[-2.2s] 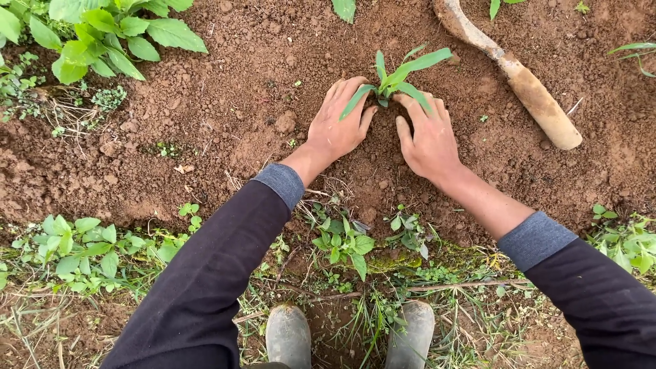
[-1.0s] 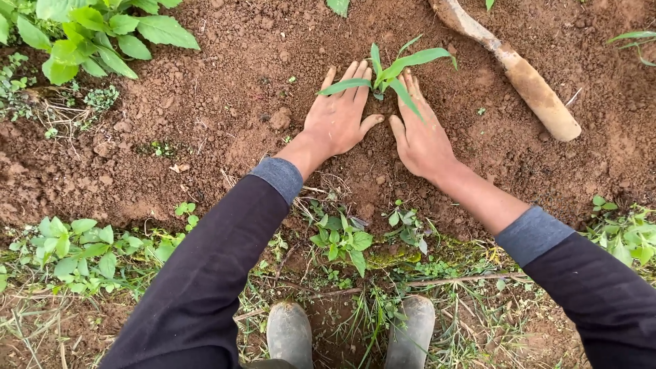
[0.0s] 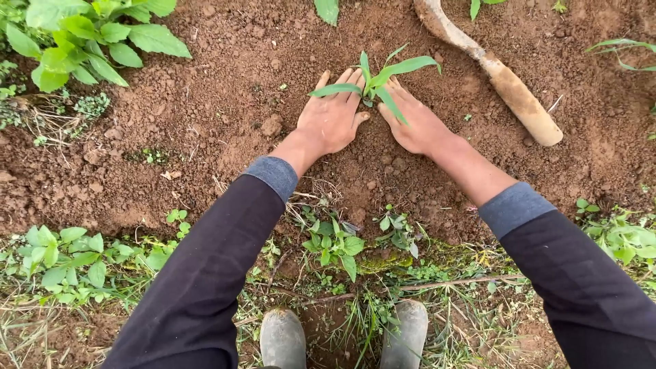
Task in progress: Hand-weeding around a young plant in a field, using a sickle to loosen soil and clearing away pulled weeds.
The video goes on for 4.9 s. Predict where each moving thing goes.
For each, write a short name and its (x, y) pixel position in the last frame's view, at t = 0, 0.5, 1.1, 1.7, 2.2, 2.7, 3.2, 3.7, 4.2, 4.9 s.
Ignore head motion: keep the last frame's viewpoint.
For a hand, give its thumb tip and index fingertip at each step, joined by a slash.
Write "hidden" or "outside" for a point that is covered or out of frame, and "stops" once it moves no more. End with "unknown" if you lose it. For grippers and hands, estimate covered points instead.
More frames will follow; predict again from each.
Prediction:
left hand: (368, 112)/(363, 78) (372, 139)/(360, 79) (334, 121)/(340, 96) (310, 111)/(328, 86) (310, 116)/(330, 91) (327, 120)/(345, 118) (332, 134)/(370, 123) (340, 132)/(359, 111) (374, 116)/(357, 70) (371, 113)/(363, 65)
right hand: (380, 108)/(383, 84) (360, 146)/(378, 97) (369, 138)/(362, 119) (333, 142)/(335, 119) (394, 164)/(385, 146) (376, 158)/(368, 150) (394, 138)/(389, 116) (396, 135)/(388, 111) (372, 126)/(384, 86) (362, 84)/(349, 68)

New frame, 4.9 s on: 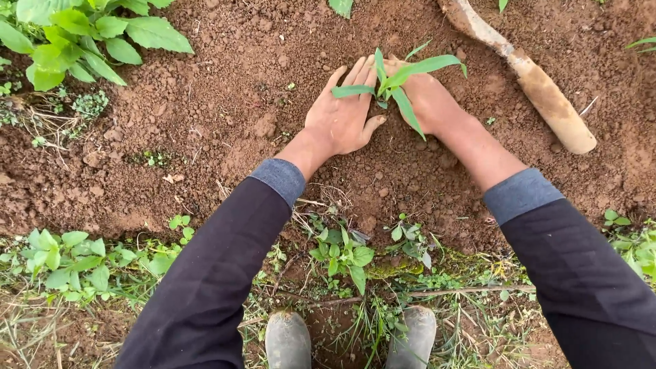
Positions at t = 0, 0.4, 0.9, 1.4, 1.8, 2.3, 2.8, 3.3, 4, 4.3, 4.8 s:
left hand: (385, 117)/(377, 65) (388, 119)/(378, 71) (381, 110)/(383, 72) (382, 109)/(378, 79) (384, 109)/(377, 71) (383, 109)/(375, 73) (367, 116)/(371, 80) (333, 99)/(344, 83) (351, 118)/(359, 100) (369, 125)/(367, 86) (377, 130)/(373, 82)
right hand: (378, 89)/(363, 69) (393, 110)/(391, 89) (388, 113)/(392, 94) (407, 94)/(395, 72) (384, 130)/(407, 81) (397, 143)/(422, 122) (391, 158)/(411, 129) (352, 125)/(346, 90) (405, 144)/(414, 140) (386, 144)/(369, 136) (386, 140)/(379, 115)

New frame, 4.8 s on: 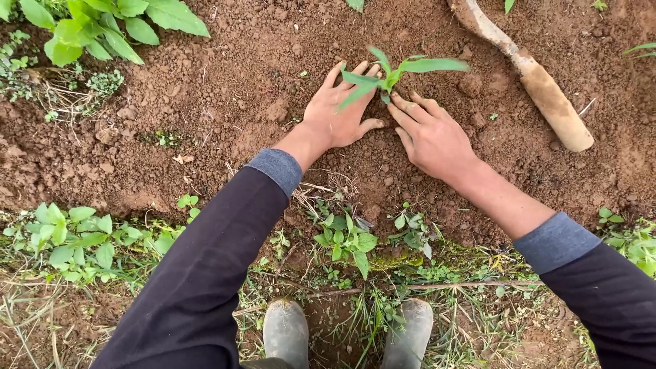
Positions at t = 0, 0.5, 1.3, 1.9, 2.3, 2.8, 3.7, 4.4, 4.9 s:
left hand: (384, 122)/(382, 75) (389, 100)/(392, 75) (369, 118)/(365, 86) (382, 140)/(370, 100) (361, 107)/(371, 85) (381, 139)/(378, 110) (387, 106)/(375, 62) (385, 105)/(387, 69) (391, 126)/(378, 79)
right hand: (393, 130)/(387, 106) (401, 120)/(404, 79) (407, 130)/(412, 103) (404, 134)/(422, 101) (404, 135)/(422, 102) (405, 134)/(423, 101) (408, 125)/(425, 93) (411, 85)/(415, 98) (413, 132)/(425, 119)

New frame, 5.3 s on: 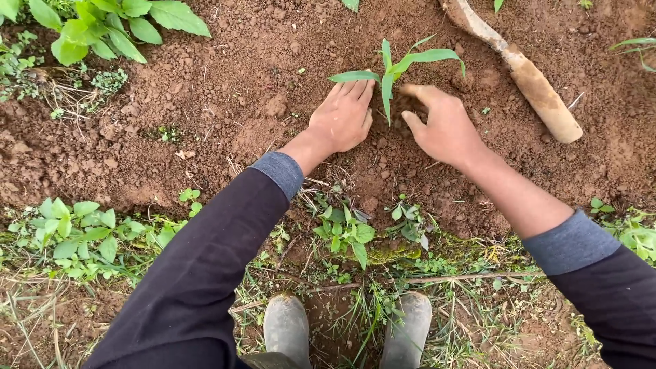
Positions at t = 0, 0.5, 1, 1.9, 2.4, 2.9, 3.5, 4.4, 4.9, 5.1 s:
left hand: (369, 114)/(372, 83) (379, 109)/(374, 77) (384, 115)/(384, 56) (379, 99)/(377, 81) (353, 103)/(357, 92) outside outside outside outside outside
right hand: (404, 113)/(401, 91) (382, 131)/(381, 113) (414, 79)/(392, 66) (389, 110)/(396, 81) (496, 45)/(513, 20) (504, 13)/(514, 4) outside outside outside outside

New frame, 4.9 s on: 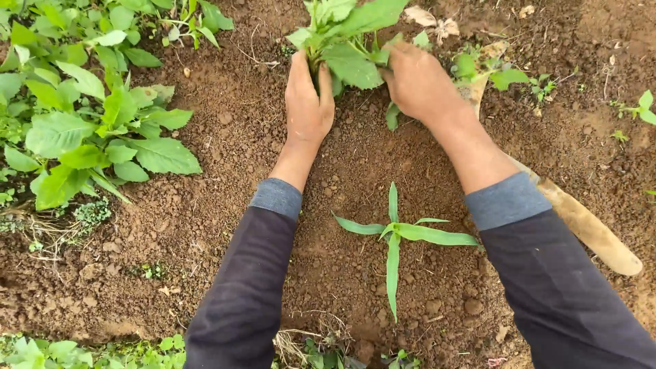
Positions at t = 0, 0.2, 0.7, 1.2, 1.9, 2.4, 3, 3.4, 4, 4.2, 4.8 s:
broad-leaved weed clump: (341, 39) (351, 41) (336, 44) (328, 40) (216, 16) hidden hidden hidden hidden hidden hidden
bunch of leafy green weeds: (395, 56) (413, 63) (403, 65) (393, 65) (421, 34) (393, 52) (552, 56) (526, 71) (571, 64) (548, 55) (603, 79)
left hand: (322, 64)/(320, 52) (318, 63)/(323, 65) (328, 73)/(312, 59) (309, 65)/(313, 62) (227, 34)/(247, 30) (300, 65)/(284, 43) (305, 64)/(293, 43) stops
right hand: (383, 67)/(382, 70) (405, 66)/(403, 52) (410, 91)/(390, 81) (375, 70)/(373, 54) (414, 45)/(420, 40) (401, 71)/(398, 65) (525, 68)/(534, 67) (526, 77)/(523, 76) (547, 71)/(574, 63) (545, 69)/(545, 61) (602, 90)/(616, 85)

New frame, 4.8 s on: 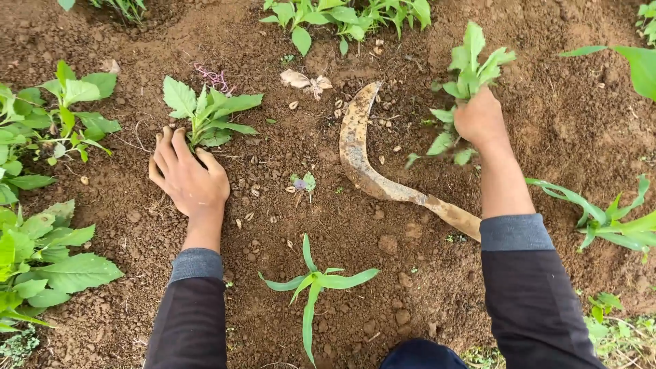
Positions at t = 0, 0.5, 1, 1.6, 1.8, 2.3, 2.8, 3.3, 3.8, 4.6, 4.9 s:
bunch of leafy green weeds: (466, 87) (280, 7) outside outside (302, 7) (326, 7) outside (359, 6) (361, 8) (387, 26) (342, 15)
right hand: (459, 106)/(470, 98) (284, 39)/(294, 11) outside (287, 24)/(322, 6) (307, 11)/outside (302, 49)/(334, 4) outside (369, 4)/outside (342, 15)/(368, 12) (371, 9)/outside (322, 35)/(344, 41)

